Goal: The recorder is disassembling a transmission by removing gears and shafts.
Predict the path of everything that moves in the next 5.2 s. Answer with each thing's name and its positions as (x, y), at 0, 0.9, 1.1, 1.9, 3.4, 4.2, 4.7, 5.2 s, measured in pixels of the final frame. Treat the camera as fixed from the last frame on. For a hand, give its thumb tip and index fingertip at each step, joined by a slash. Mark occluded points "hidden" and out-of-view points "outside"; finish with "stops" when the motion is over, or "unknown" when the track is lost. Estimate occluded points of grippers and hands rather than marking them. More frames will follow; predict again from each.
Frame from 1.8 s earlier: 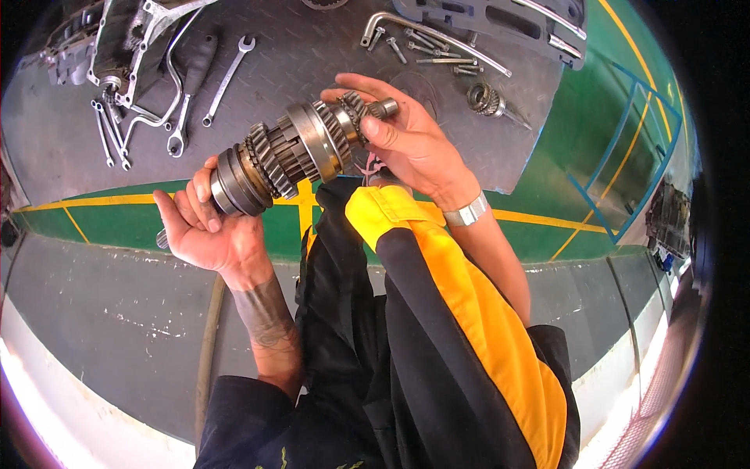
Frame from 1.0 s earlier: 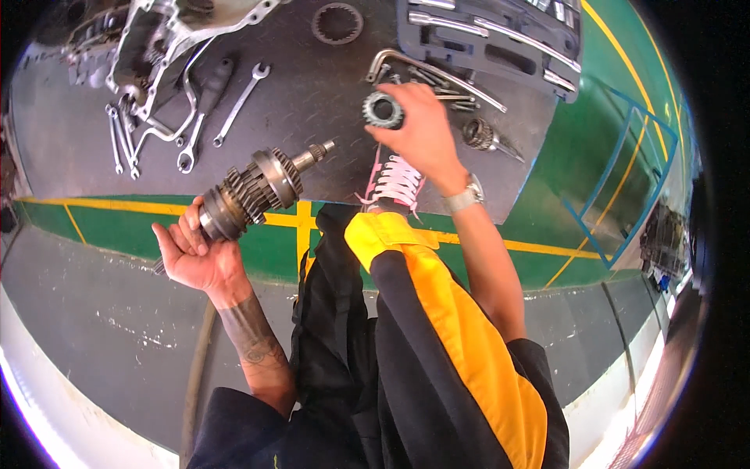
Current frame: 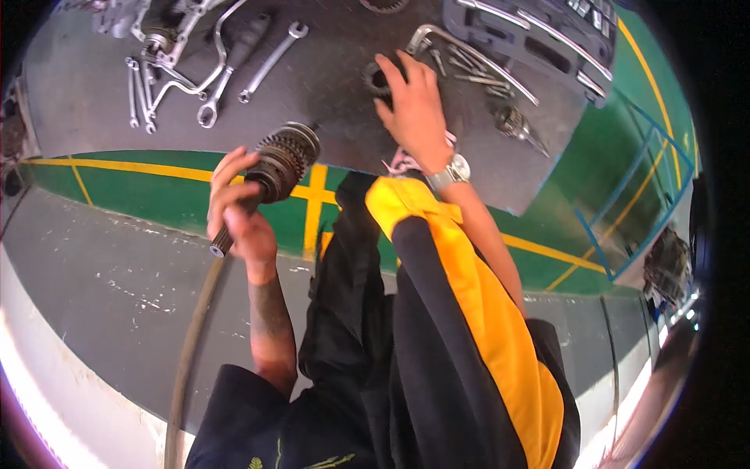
long transmission main shaft with gears: (279, 164) (273, 160) (279, 166) (282, 163) (363, 151) (348, 142) (338, 138) (335, 133)
small helical gear: (377, 77) (391, 131) (385, 134) (351, 142) (423, 155) (400, 135) (393, 129) (396, 123)
short input shaft with gear: (513, 122) (513, 122) (513, 122) (513, 122) (505, 156) (505, 124) (522, 116) (522, 116)
brass synchronizer ring: hidden hidden hidden hidden (470, 92) (470, 92) (468, 93) (432, 123)
left hand: (220, 207)/(249, 195) (128, 203)/(170, 235) (131, 204)/(174, 236) (142, 188)/(177, 218) (220, 132)/(258, 162) (214, 144)/(246, 169) (209, 141)/(241, 167) (200, 139)/(235, 165)
right hand: (383, 103)/(380, 64) (385, 145)/(381, 103) (375, 151)/(377, 110) (365, 165)/(349, 124) (493, 157)/(501, 148) (497, 131)/(514, 107) (471, 109)/(469, 76) (431, 155)/(432, 97)

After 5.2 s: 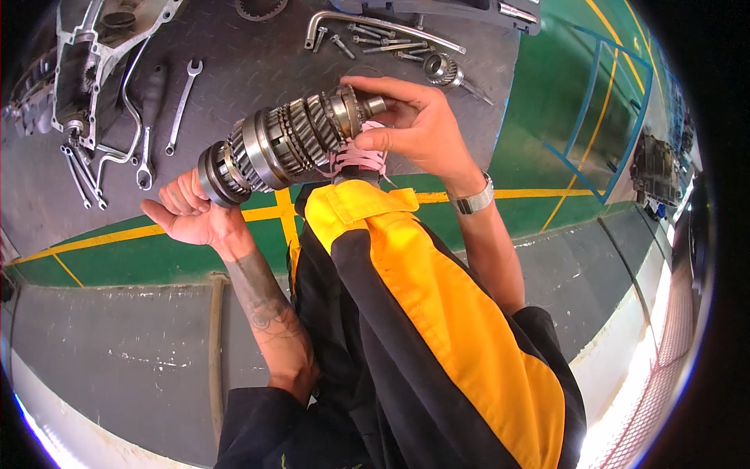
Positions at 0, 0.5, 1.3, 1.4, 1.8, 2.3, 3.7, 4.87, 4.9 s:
long transmission main shaft with gears: (265, 151) (269, 155) (256, 157) (274, 148) (293, 152) (292, 162) (266, 179) (291, 146) (293, 141)
small helical gear: (323, 121) (328, 127) (331, 124) (345, 119) (362, 129) (369, 146) (326, 150) (340, 123) (341, 119)
short input shaft with gear: (445, 72) (445, 72) (445, 72) (445, 72) (445, 72) (445, 72) (369, 135) (357, 117) (359, 114)
brass synchronizer ring: (349, 111) (350, 118) (412, 114) (381, 97) (368, 122) (398, 141) (338, 145) (344, 120) (346, 115)
left hand: (139, 202)/(179, 215) (142, 203)/(183, 216) (144, 196)/(186, 209) (153, 187)/(194, 202) (175, 179)/(214, 195) (165, 190)/(208, 203) (142, 235)/(184, 235) (198, 175)/(223, 193) (208, 166)/(231, 187)
right hand: (357, 146)/(343, 83) (363, 152)/(340, 90) (433, 89)/(363, 65) (436, 81)/(343, 57) (351, 177)/(325, 42) (443, 165)/(427, 19) (377, 155)/(362, 114) (353, 146)/(337, 95) (356, 148)/(332, 95)

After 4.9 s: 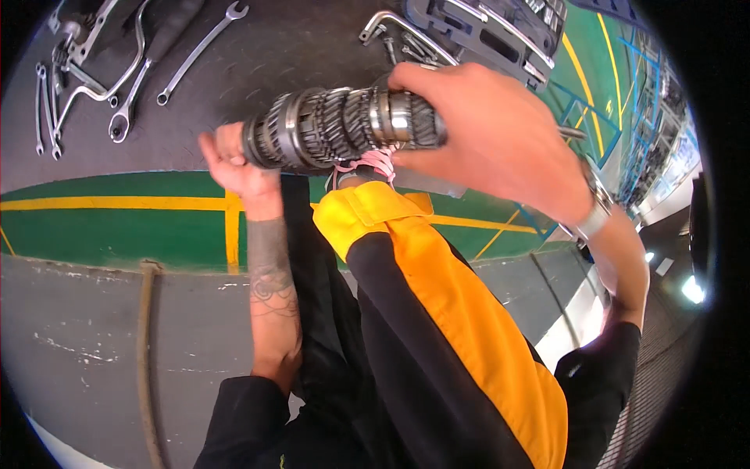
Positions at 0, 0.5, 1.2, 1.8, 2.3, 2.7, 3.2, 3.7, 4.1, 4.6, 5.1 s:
long transmission main shaft with gears: (302, 128) (391, 107) (330, 78) (348, 87) (363, 78) (347, 88) (306, 131) (281, 115) (297, 93) (275, 85) (274, 67)
small helical gear: (360, 118) (469, 131) (374, 90) (441, 105) (472, 85) (446, 110) (369, 120) (336, 104) (350, 88) (326, 78) (325, 66)
short input shaft with gear: (424, 121) (483, 167) (374, 130) (485, 160) (526, 122) (480, 160) (401, 140) (371, 104) (387, 92) (365, 81) (374, 74)
brass synchronizer ring: (394, 117) (467, 149) (448, 148) (420, 146) (471, 108) (452, 141) hidden hidden hidden hidden hidden
left hand: (200, 131)/(220, 161) (282, 67)/(292, 90) (271, 67)/(287, 58) (264, 90)/(298, 59) (291, 77)/(310, 52) (279, 84)/(298, 52) (251, 124)/(266, 104) (218, 117)/(231, 99) (233, 88)/(250, 76) (220, 79)/(251, 78) (217, 66)/(211, 80)
right hand: (416, 152)/(410, 95) (465, 186)/(467, 111) (410, 132)/(393, 91) (472, 226)/(434, 106) (520, 172)/(509, 86) (473, 174)/(419, 58) (385, 161)/(384, 93) (357, 123)/(347, 79) (364, 112)/(365, 69) (346, 104)/(353, 58) (341, 90)/(354, 46)

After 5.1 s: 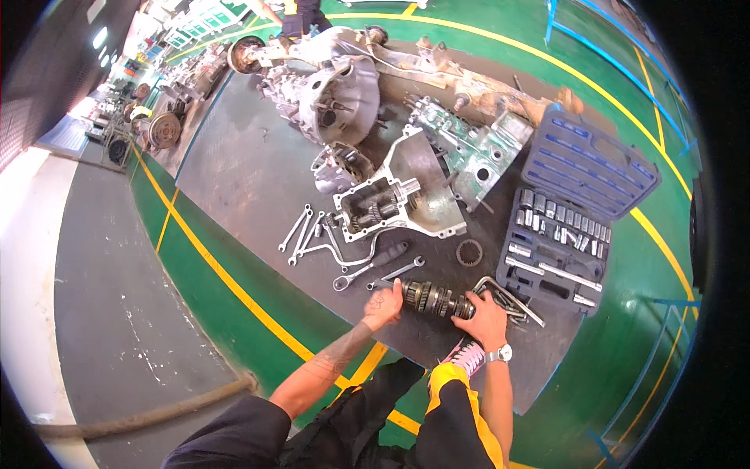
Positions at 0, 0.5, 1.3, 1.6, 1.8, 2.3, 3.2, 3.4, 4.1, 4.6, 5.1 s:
long transmission main shaft with gears: (427, 298) (430, 286) (428, 288) (427, 287) (429, 291) (422, 295) (417, 279) (425, 278) (412, 277) (369, 216) (371, 209)
small helical gear: (452, 305) (457, 302) (484, 303) (481, 296) (494, 301) stops
short input shaft with gear: (466, 310) (470, 309) (521, 322) (511, 320) stops
left hand: (399, 285)/(392, 291) (395, 280)/(406, 266) (393, 283)/(403, 263) (394, 283)/(401, 266) (395, 291)/(400, 274) (392, 303)/(393, 285) (392, 303)/(391, 272) (374, 294)/(388, 270) (372, 290)/(374, 266) (353, 245)/(339, 218) (360, 238)/(338, 214)
right hand: (455, 320)/(469, 295) (452, 319)/(465, 285) (476, 311)/(485, 290) (473, 310)/(478, 286) (463, 296)/(465, 282) (458, 286)/(458, 280) (438, 298)/(428, 258) (464, 295)/(458, 261) (460, 281)/(455, 267) (408, 202)/(406, 200) (408, 197)/(404, 191)

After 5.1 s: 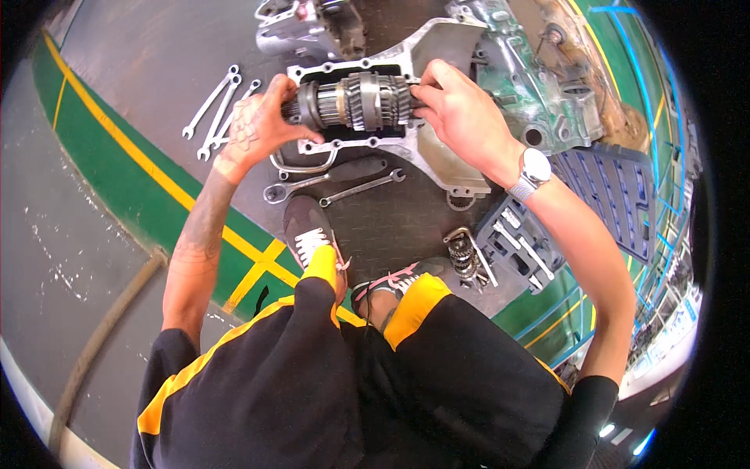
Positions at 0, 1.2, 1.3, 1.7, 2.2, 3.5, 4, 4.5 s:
long transmission main shaft with gears: (355, 102) (358, 98) (357, 98) (357, 97) (355, 94) (292, 71) (290, 63) (328, 85)
left hand: (320, 136)/(291, 91) (321, 122)/(302, 71) (322, 123)/(308, 68) (322, 124)/(316, 67) (320, 122)/(314, 67) (259, 109)/(258, 64) (262, 102)/(257, 59) (298, 125)/(295, 69)
right hand: (428, 111)/(425, 100) (443, 106)/(440, 87) (442, 106)/(440, 87) (443, 105)/(439, 87) (444, 104)/(438, 87) (479, 285)/(489, 271) (447, 278)/(469, 263) (445, 278)/(469, 257)

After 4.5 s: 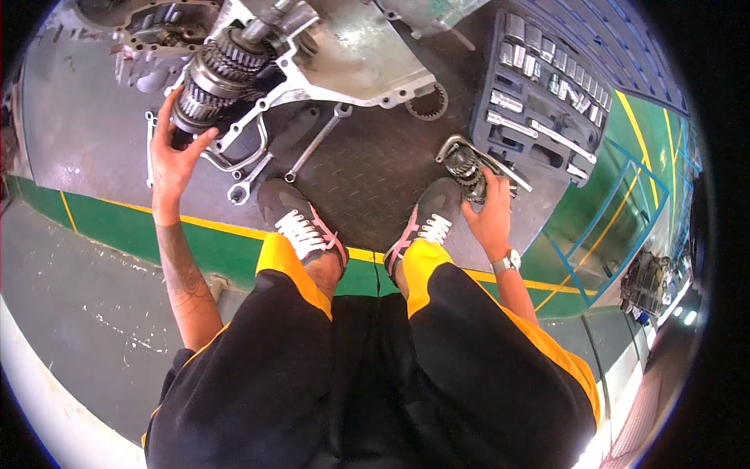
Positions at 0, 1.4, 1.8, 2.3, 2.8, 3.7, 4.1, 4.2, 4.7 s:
long transmission main shaft with gears: (218, 77) (220, 76) (215, 81) (213, 99) (333, 206) (358, 184) (366, 192) (365, 189) (349, 192)
short input shaft with gear: (475, 188) (503, 196) (503, 196) (503, 196) (503, 196) (503, 196) (481, 199) (486, 206) (309, 108)
left hand: (214, 129)/(181, 87) (215, 132)/(184, 89) (225, 121)/(186, 86) (217, 141)/(184, 107) (296, 233)/(284, 194) (330, 207)/(319, 164) (333, 205)/(332, 163) (332, 201)/(333, 160) (296, 146)/(285, 113)
right hand: (468, 201)/(484, 167) (462, 174)/(482, 161) (464, 173)/(484, 162) (467, 173)/(484, 161) (465, 172)/(486, 161) (449, 185)/(470, 154) (461, 198)/(486, 178) (463, 203)/(487, 186) (348, 113)/(309, 71)

